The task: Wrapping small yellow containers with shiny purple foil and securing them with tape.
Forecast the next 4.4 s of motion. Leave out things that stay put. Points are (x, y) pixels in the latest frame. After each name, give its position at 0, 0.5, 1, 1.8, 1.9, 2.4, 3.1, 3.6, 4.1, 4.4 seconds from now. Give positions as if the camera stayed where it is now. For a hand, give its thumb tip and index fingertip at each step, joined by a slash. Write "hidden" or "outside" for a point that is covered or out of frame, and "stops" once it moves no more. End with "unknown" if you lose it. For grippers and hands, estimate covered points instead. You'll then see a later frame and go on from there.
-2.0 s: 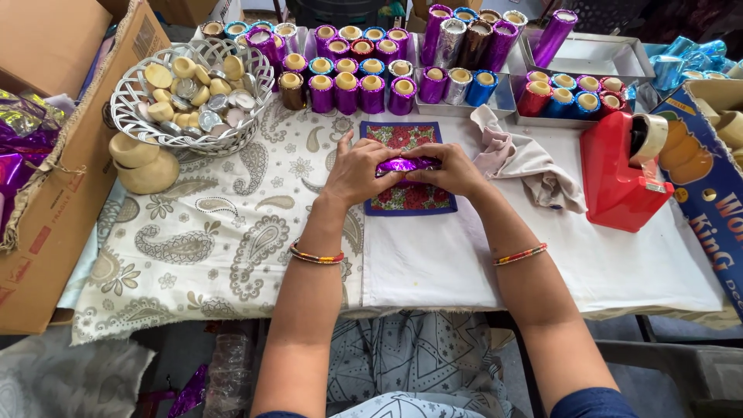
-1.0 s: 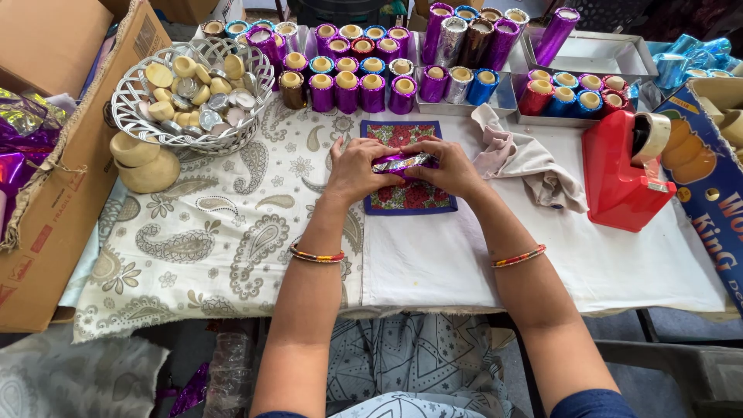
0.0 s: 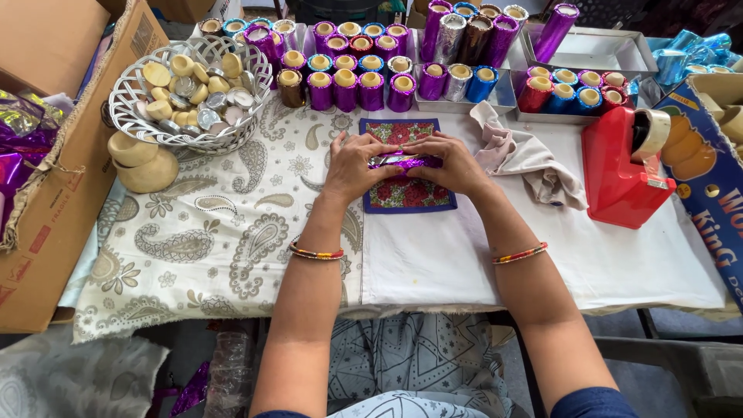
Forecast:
purple foil-wrapped container: (404, 163) (403, 162) (397, 157) (414, 155) (413, 155) (413, 155) (411, 153) stops
strip of clear tape: hidden hidden hidden hidden hidden hidden (665, 156) (651, 170) (648, 176) (648, 183)
right hand: (410, 176)/(404, 149) (409, 171)/(403, 153) (409, 164)/(407, 154) (646, 159)/(645, 175) (650, 168)/(647, 174) (665, 170)/(656, 167) (667, 166)/(667, 165) (656, 182)/(675, 173) (657, 187)/(671, 180) (649, 187)/(666, 183)

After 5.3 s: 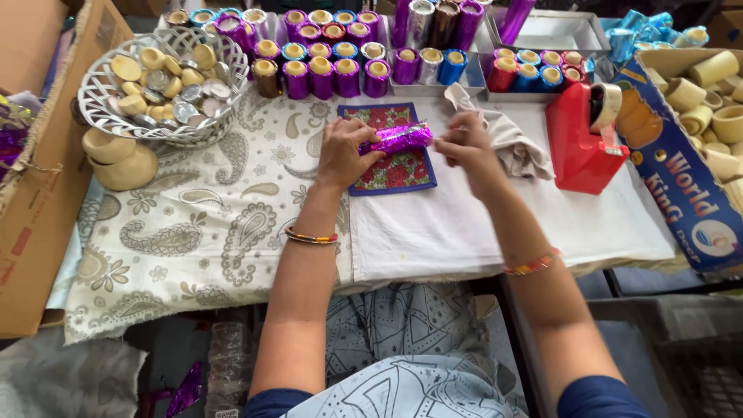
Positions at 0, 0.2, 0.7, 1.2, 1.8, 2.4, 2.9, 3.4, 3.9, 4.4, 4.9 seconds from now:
purple foil-wrapped container: (395, 139) (386, 141) (386, 141) (387, 141) (387, 138) (387, 137) (389, 137) (390, 135) (382, 144) (383, 102) (384, 130)
strip of clear tape: (434, 139) (387, 134) (386, 135) hidden hidden hidden hidden hidden hidden hidden hidden
left hand: (385, 154)/(377, 139) (384, 155)/(377, 142) (383, 154)/(379, 140) (383, 153)/(381, 139) (386, 152)/(383, 128) (381, 152)/(382, 134) (383, 153)/(385, 134) (382, 150)/(383, 133) (376, 143)/(377, 122) (390, 135)/(368, 98) (389, 150)/(377, 114)
right hand: (436, 143)/(450, 128) (392, 127)/(406, 116) (391, 131)/(408, 115) (389, 134)/(411, 114) (387, 135)/(413, 124) (388, 142)/(410, 112) (382, 151)/(404, 111) (391, 134)/(406, 107) (390, 163)/(383, 122) (383, 130)/(405, 98) (378, 144)/(393, 112)

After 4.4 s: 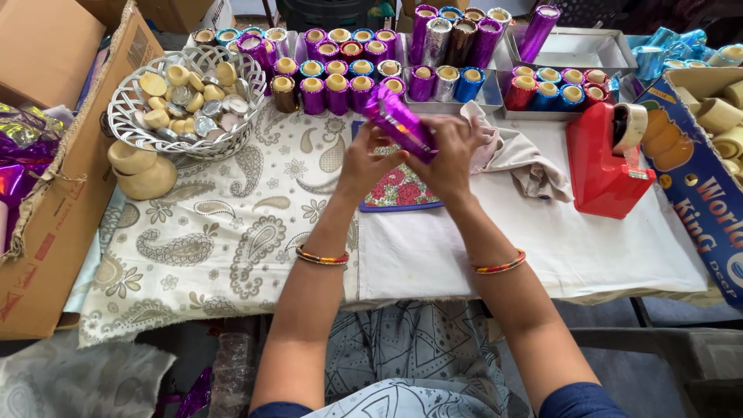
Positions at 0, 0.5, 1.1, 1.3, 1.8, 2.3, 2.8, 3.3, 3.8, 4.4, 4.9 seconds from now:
purple foil-wrapped container: (401, 123) (400, 151) (401, 151) (402, 155) (406, 153) (406, 147) (397, 146) (399, 150) (396, 158) (396, 165) (400, 166)
left hand: (406, 155)/(386, 119) (405, 170)/(394, 135) (406, 172)/(397, 135) (406, 172)/(396, 137) (415, 181)/(403, 142) (415, 177)/(404, 140) (399, 157)/(398, 140) (396, 149)/(398, 146) (396, 149)/(398, 143) (389, 144)/(400, 156) (405, 173)/(410, 142)
right hand: (399, 150)/(422, 119) (394, 164)/(409, 134) (397, 164)/(411, 158) (393, 171)/(407, 157) (431, 129)/(432, 115) (449, 126)/(458, 111) (408, 152)/(410, 132) (408, 149)/(408, 144) (406, 156)/(408, 147) (402, 162)/(409, 149) (405, 166)/(405, 156)

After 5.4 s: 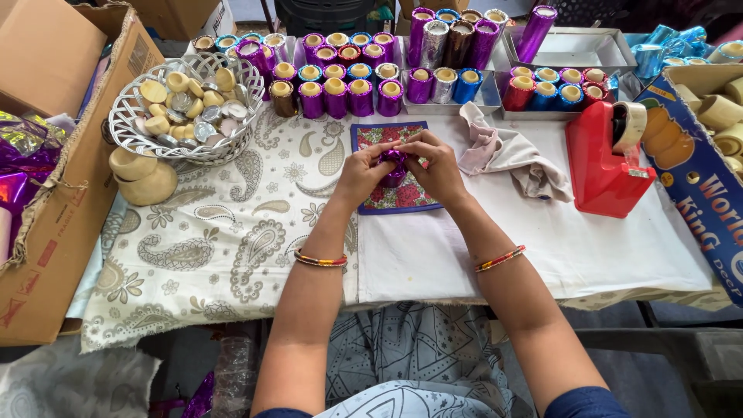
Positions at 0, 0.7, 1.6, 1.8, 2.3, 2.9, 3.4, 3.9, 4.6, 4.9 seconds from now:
purple foil-wrapped container: (392, 166) (392, 161) (396, 160) (393, 157) (392, 156) (402, 155) stops
strip of clear tape: hidden hidden hidden hidden hidden hidden (648, 139) (643, 150) (638, 158) (641, 162)
left hand: (394, 163)/(402, 144) (403, 176)/(397, 144) (398, 166)/(399, 149) (396, 165)/(396, 154) (403, 162)/(397, 158) (411, 166)/(406, 156) (411, 163)/(408, 154) (408, 161)/(406, 151) stops
right hand: (404, 161)/(396, 148) (405, 160)/(398, 151) (407, 166)/(401, 142) (403, 165)/(400, 143) (452, 147)/(458, 132) (649, 150)/(640, 166) (661, 142)/(656, 141) (653, 164)/(673, 156) (644, 170)/(662, 168) (642, 171)/(670, 171)

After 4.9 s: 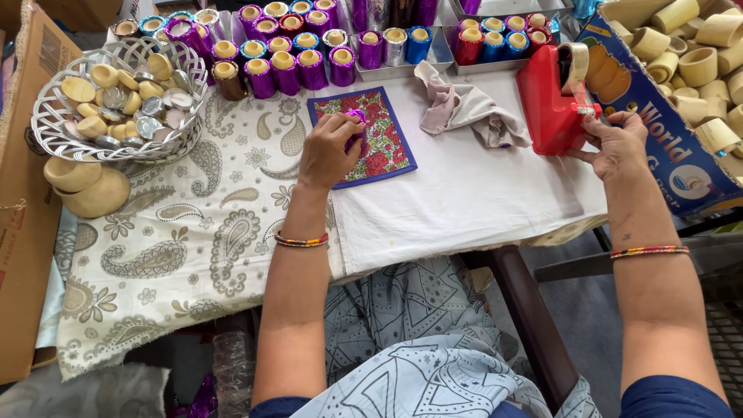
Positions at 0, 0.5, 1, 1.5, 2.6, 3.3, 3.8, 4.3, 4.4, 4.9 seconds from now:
strip of clear tape: (584, 109) (580, 110) (580, 111) (580, 110) (575, 115) (435, 129) (351, 126) (353, 123) (353, 122) hidden
left hand: (361, 139)/(361, 128) (358, 138)/(357, 101) (358, 140)/(356, 97) (358, 141)/(357, 103) (355, 139)/(356, 109) (354, 140)/(345, 94) (351, 144)/(326, 83) (349, 140)/(353, 116) (347, 141)/(354, 120) (354, 138)/(347, 123)
right hand: (585, 117)/(610, 114) (581, 118)/(601, 118) (579, 119)/(599, 121) (579, 118)/(601, 122) (576, 125)/(599, 129) (438, 132)/(454, 117) (354, 127)/(370, 112) (354, 130)/(370, 116) (355, 131)/(368, 119) (353, 144)/(373, 136)

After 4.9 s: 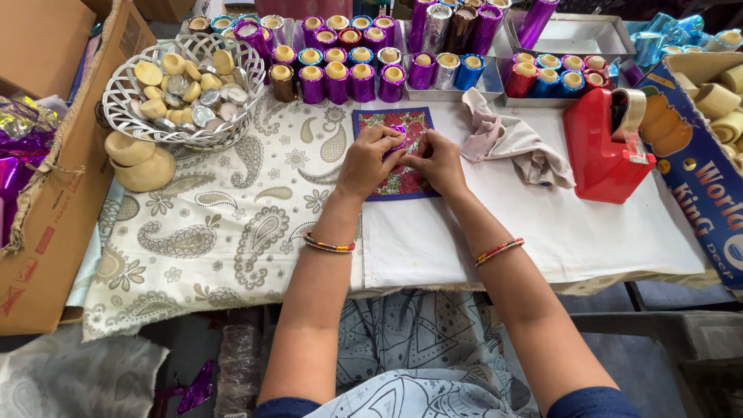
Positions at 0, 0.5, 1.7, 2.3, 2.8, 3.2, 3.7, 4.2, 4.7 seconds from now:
purple foil-wrapped container: (396, 140) (393, 143) (376, 135) (377, 139) (387, 147) (372, 147) (369, 145) stops
left hand: (406, 155)/(402, 139) (409, 152)/(392, 107) (391, 154)/(356, 96) (390, 158)/(363, 96) (391, 156)/(375, 105) (364, 135)/(359, 108) (355, 120)/(375, 127) (361, 151)/(357, 144) (367, 157)/(363, 140)
right hand: (402, 159)/(423, 155) (400, 175)/(408, 143) (388, 148)/(399, 117) (385, 145)/(394, 137) (392, 151)/(401, 119) (378, 163)/(384, 145) (370, 173)/(375, 148) (376, 161)/(380, 131) (384, 161)/(379, 142)

